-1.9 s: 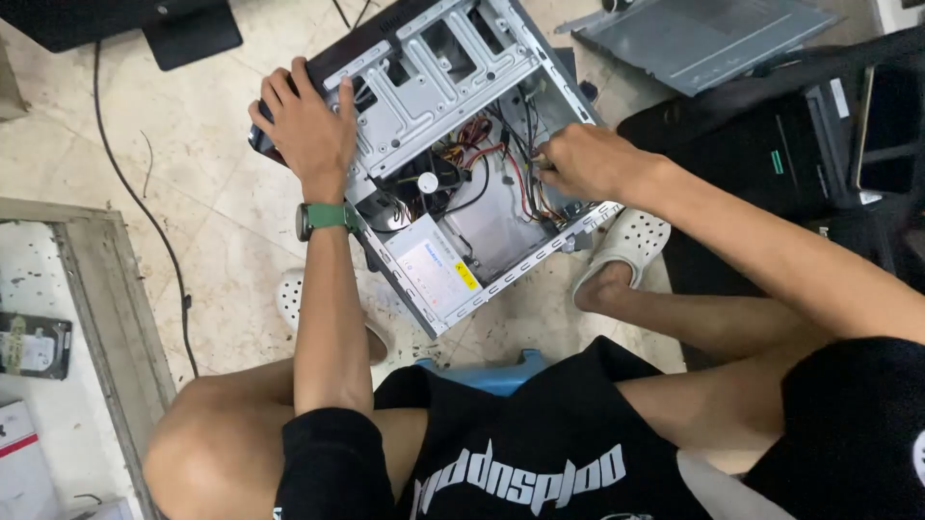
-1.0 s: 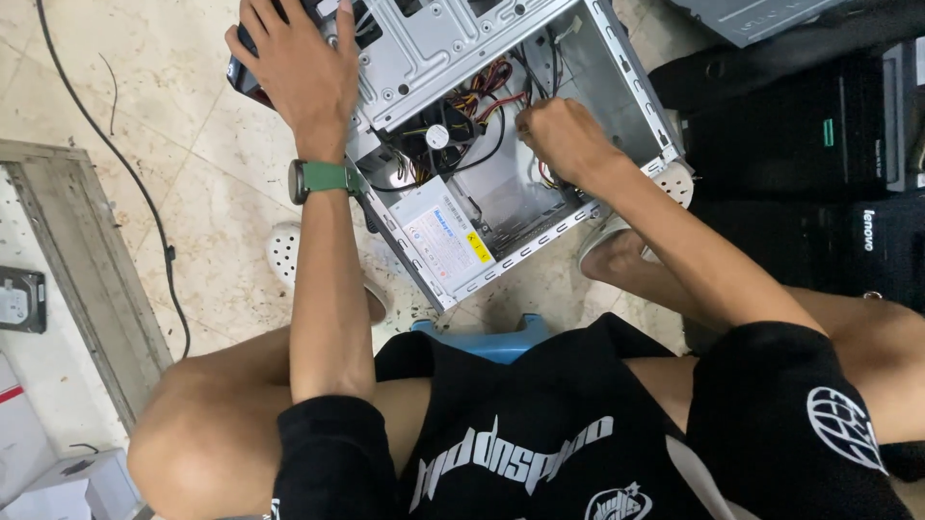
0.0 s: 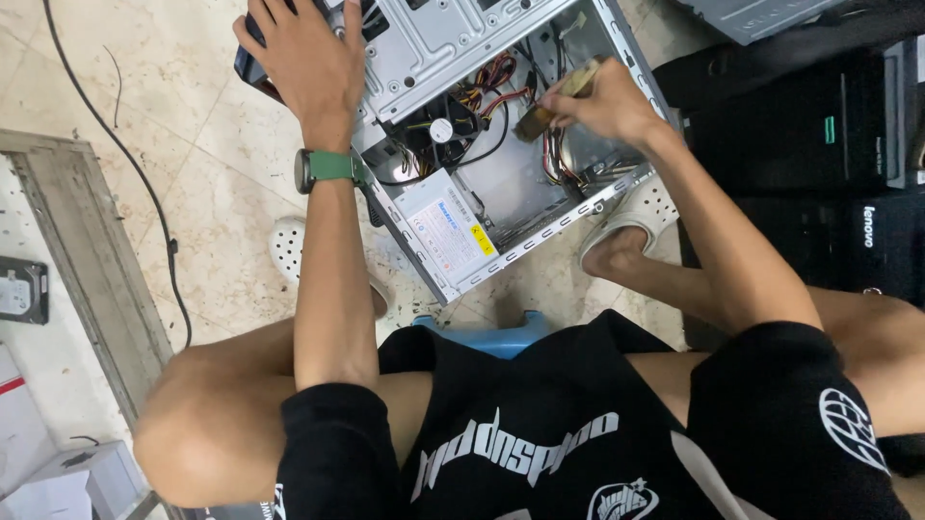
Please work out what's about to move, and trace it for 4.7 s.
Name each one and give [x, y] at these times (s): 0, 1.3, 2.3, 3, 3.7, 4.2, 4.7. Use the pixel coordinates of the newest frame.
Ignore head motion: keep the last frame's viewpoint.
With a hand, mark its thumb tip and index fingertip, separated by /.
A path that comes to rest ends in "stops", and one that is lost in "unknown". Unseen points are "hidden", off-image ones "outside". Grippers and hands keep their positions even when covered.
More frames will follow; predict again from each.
open desktop computer case: [458, 113] [482, 118] [482, 118] [494, 114] stops
small wooden-handled paintbrush: [555, 101] [205, 51] [566, 39] [634, 30] [625, 43] stops
left hand: outside [67, 114]/[73, 119] [259, 6]/outside [409, 33]/outside stops
right hand: [547, 106]/[549, 102] [199, 66]/[186, 50] [575, 61]/[576, 41] [626, 68]/[641, 70] [644, 82]/[650, 74] stops

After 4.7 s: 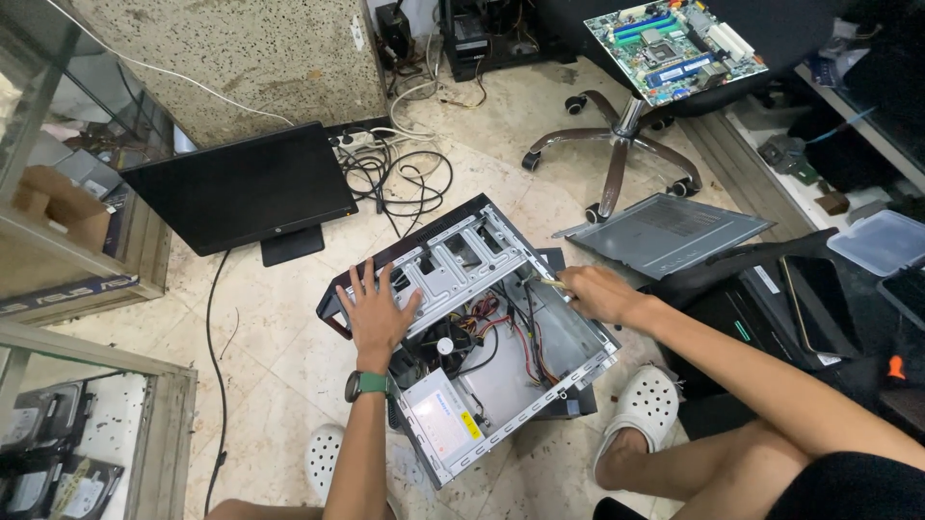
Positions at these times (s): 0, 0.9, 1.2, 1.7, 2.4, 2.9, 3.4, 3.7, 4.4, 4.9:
left hand: [421, 289]/[391, 266] [443, 305]/[391, 264] stops

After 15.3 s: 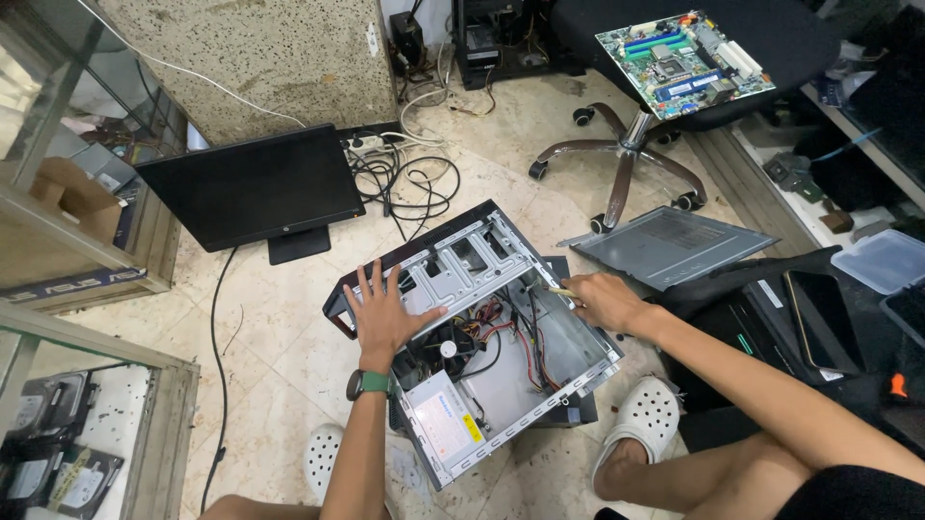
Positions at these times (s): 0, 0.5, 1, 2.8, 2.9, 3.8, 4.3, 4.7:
open desktop computer case: [477, 338] [477, 338] [473, 337] hidden hidden [457, 341] [457, 341] [435, 338]
small wooden-handled paintbrush: [561, 292] [560, 292] [526, 332] [493, 349] [491, 327] [324, 306] [309, 337] [405, 276]
right hand: [578, 311]/[580, 307] [577, 314]/[581, 310] [525, 341]/[548, 350] [497, 350]/[497, 353] [501, 326]/[496, 327] [339, 288]/[334, 284] [316, 335]/[312, 328] [417, 259]/[416, 270]

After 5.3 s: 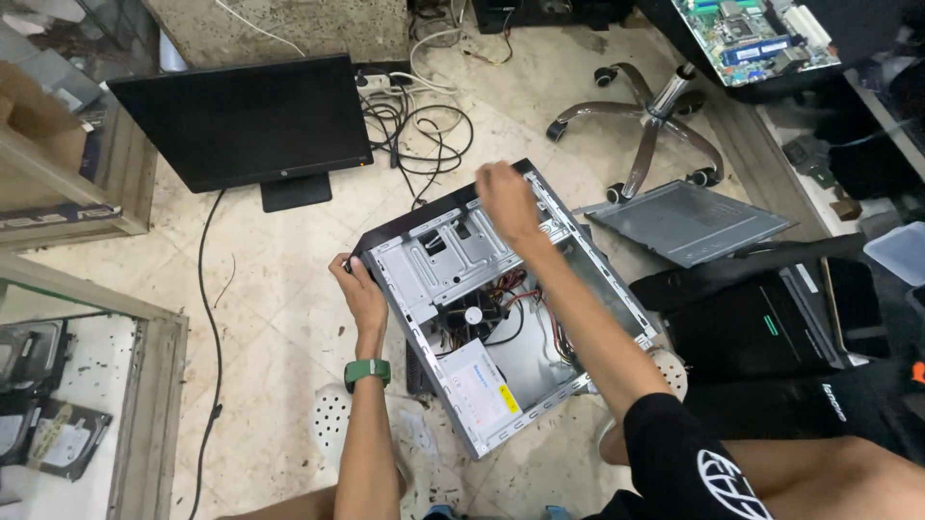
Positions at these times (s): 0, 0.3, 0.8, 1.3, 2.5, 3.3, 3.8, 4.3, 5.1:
open desktop computer case: [502, 300] [509, 298] [507, 300] [510, 306] [557, 317] [542, 316] [522, 307] [503, 297] [505, 315]
small wooden-handled paintbrush: [391, 230] [356, 234] [567, 201] [536, 339] stops
left hand: [349, 259]/[348, 255] [345, 258]/[347, 251] [349, 259]/[350, 254] [341, 261]/[339, 262] [441, 271]/[409, 231] [412, 273]/[404, 238] [400, 271]/[391, 236] [408, 271]/[378, 249] [406, 270]/[380, 251]
right hand: [474, 179]/[475, 176] [353, 229]/[354, 230] [570, 187]/[571, 199] [550, 317]/[551, 286] [808, 288]/[913, 274] [473, 229]/[459, 215] [478, 219]/[466, 202] [453, 242]/[447, 211] [507, 200]/[492, 176]

